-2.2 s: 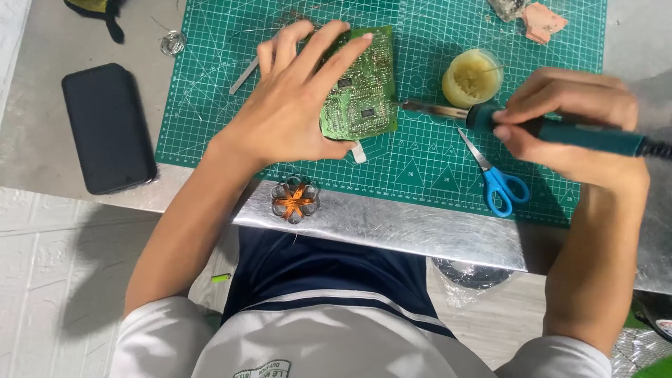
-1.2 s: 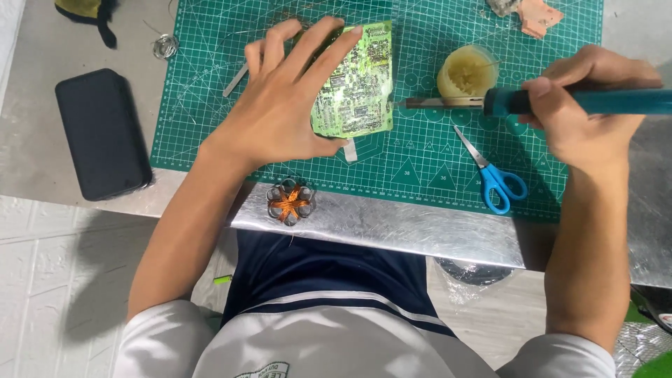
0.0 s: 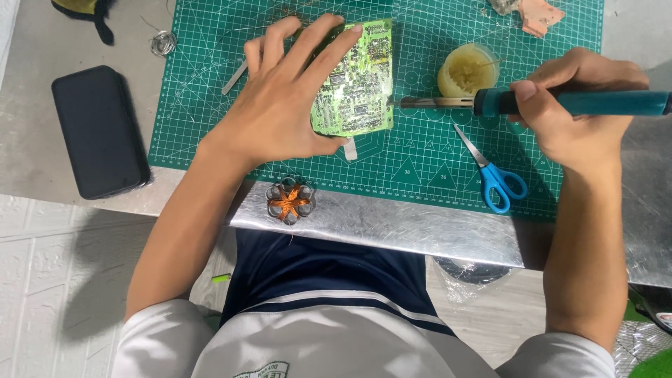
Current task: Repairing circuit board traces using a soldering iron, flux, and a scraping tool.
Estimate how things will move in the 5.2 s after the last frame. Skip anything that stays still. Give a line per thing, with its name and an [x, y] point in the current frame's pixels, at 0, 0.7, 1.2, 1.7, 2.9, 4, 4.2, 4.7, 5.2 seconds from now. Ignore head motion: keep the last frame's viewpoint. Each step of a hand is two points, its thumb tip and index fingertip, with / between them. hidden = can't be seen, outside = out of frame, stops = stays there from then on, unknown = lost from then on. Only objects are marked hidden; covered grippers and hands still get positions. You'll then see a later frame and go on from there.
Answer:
teal soldering iron: [533, 103] [531, 102] [530, 103] [529, 104] [524, 112] [525, 96] [525, 97] [535, 102] [660, 23]
left hand: [343, 144]/[356, 36] [343, 145]/[348, 29] [342, 147]/[343, 28] [342, 146]/[343, 26] [343, 148]/[342, 26] [347, 150]/[356, 33] [346, 147]/[354, 34] [346, 150]/[349, 25] [347, 152]/[343, 24]
right hand: [522, 82]/[528, 93] [519, 84]/[526, 92] [517, 85]/[522, 93] [516, 85]/[522, 95] [511, 91]/[516, 103] [505, 74]/[521, 96] [508, 78]/[522, 98] [514, 85]/[525, 102] outside/[666, 16]

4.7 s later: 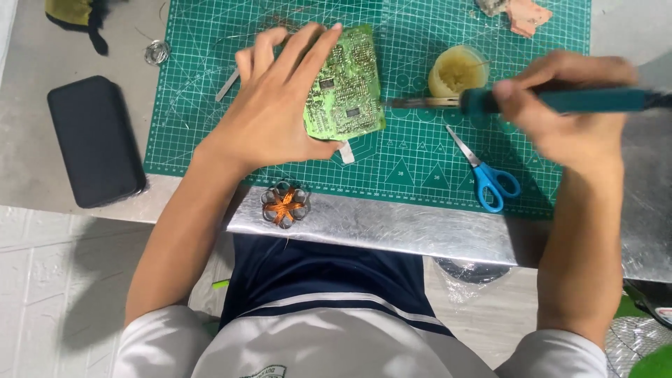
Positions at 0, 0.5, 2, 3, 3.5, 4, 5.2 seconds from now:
teal soldering iron: [521, 101] [642, 21] [660, 29] [653, 36] [651, 33] [649, 30] [656, 32]
right hand: [500, 85]/[512, 102] outside/[647, 14] [670, 10]/[658, 33] [644, 20]/[643, 27] [642, 21]/[640, 19] [633, 24]/[637, 15] [639, 25]/[649, 13]

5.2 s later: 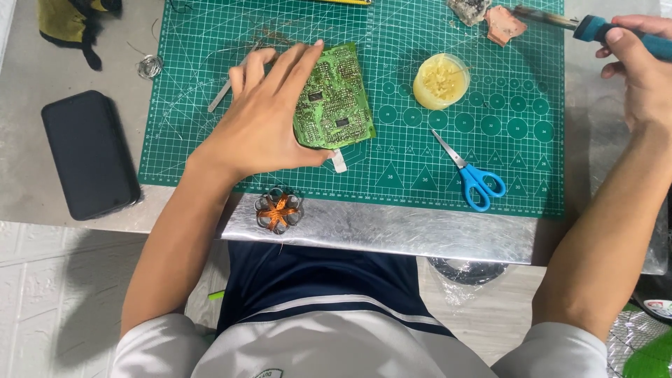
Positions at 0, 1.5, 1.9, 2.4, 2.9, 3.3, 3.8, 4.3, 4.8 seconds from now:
teal soldering iron: [625, 37] [612, 29] [604, 30] [590, 31] [607, 34] [628, 31] [626, 33] [626, 32] [629, 28]
right hand: [609, 31]/[618, 19] [604, 20]/[607, 11] [588, 22]/[595, 12] [572, 25]/[579, 17] [595, 27]/[599, 15] [626, 30]/[629, 16] [619, 30]/[623, 17] [621, 28]/[624, 18] [631, 20]/[630, 15]

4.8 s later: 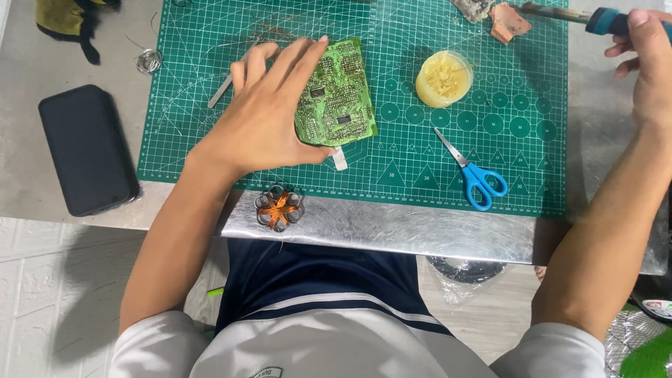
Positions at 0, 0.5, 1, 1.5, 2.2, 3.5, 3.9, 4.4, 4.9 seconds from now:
teal soldering iron: [635, 26] [634, 25] [633, 34] [628, 29] [608, 30] [602, 29] [627, 29] stops
right hand: [638, 18]/[636, 13] [638, 18]/[631, 17] [639, 25]/[628, 18] [619, 28]/[625, 11] [593, 24]/[598, 13] [585, 24]/[592, 12] [629, 20]/[620, 16] [632, 22]/[622, 20] [624, 29]/[618, 23]

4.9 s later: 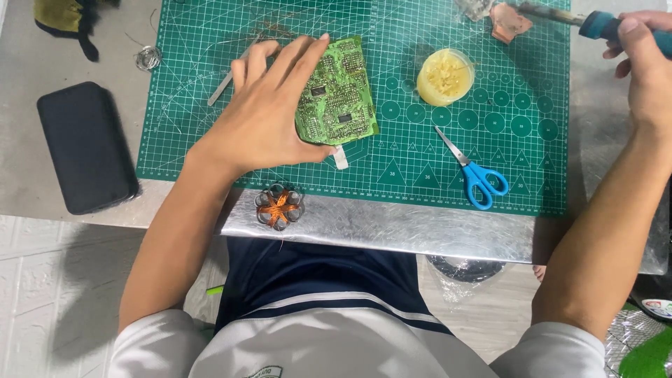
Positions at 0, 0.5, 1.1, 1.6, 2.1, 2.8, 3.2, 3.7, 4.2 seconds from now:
teal soldering iron: [630, 33] [632, 32] [624, 35] [621, 42] [628, 45] [634, 54] [635, 56] [586, 67] [512, 96]
left hand: [331, 155]/[325, 41] [332, 155]/[327, 41] [333, 155]/[325, 41] [333, 156]/[325, 42] [333, 155]/[325, 42] [333, 155]/[325, 42] [334, 155]/[327, 41] [329, 154]/[337, 47] [330, 155]/[336, 48]
right hand: [627, 27]/[620, 21] [623, 30]/[625, 16] [614, 32]/[622, 15] [601, 48]/[617, 20] [610, 49]/[623, 23] [614, 67]/[627, 35] [614, 72]/[623, 39] [628, 50]/[603, 47] [504, 88]/[499, 81]

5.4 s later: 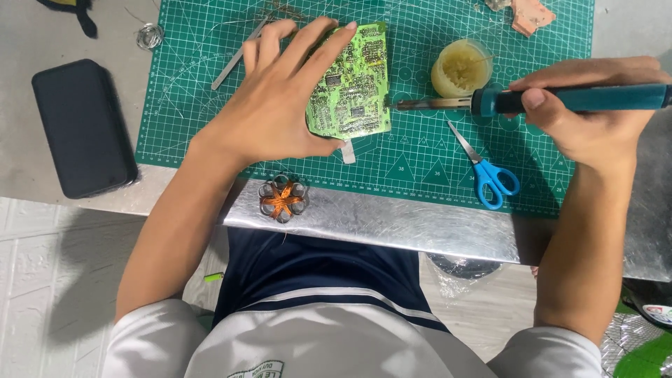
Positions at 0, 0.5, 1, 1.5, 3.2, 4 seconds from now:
teal soldering iron: [531, 101] [531, 101] [526, 108] [522, 107] [495, 51] [485, 48]
left hand: [338, 146]/[350, 30] [339, 145]/[349, 31] [338, 146]/[347, 31] [341, 151]/[351, 30] [339, 146]/[336, 23] [338, 148]/[335, 23]
right hand: [526, 92]/[519, 84] [523, 94]/[520, 83] [511, 101]/[512, 93] [502, 102]/[503, 96] [479, 82]/[468, 51] [468, 59]/[466, 43]

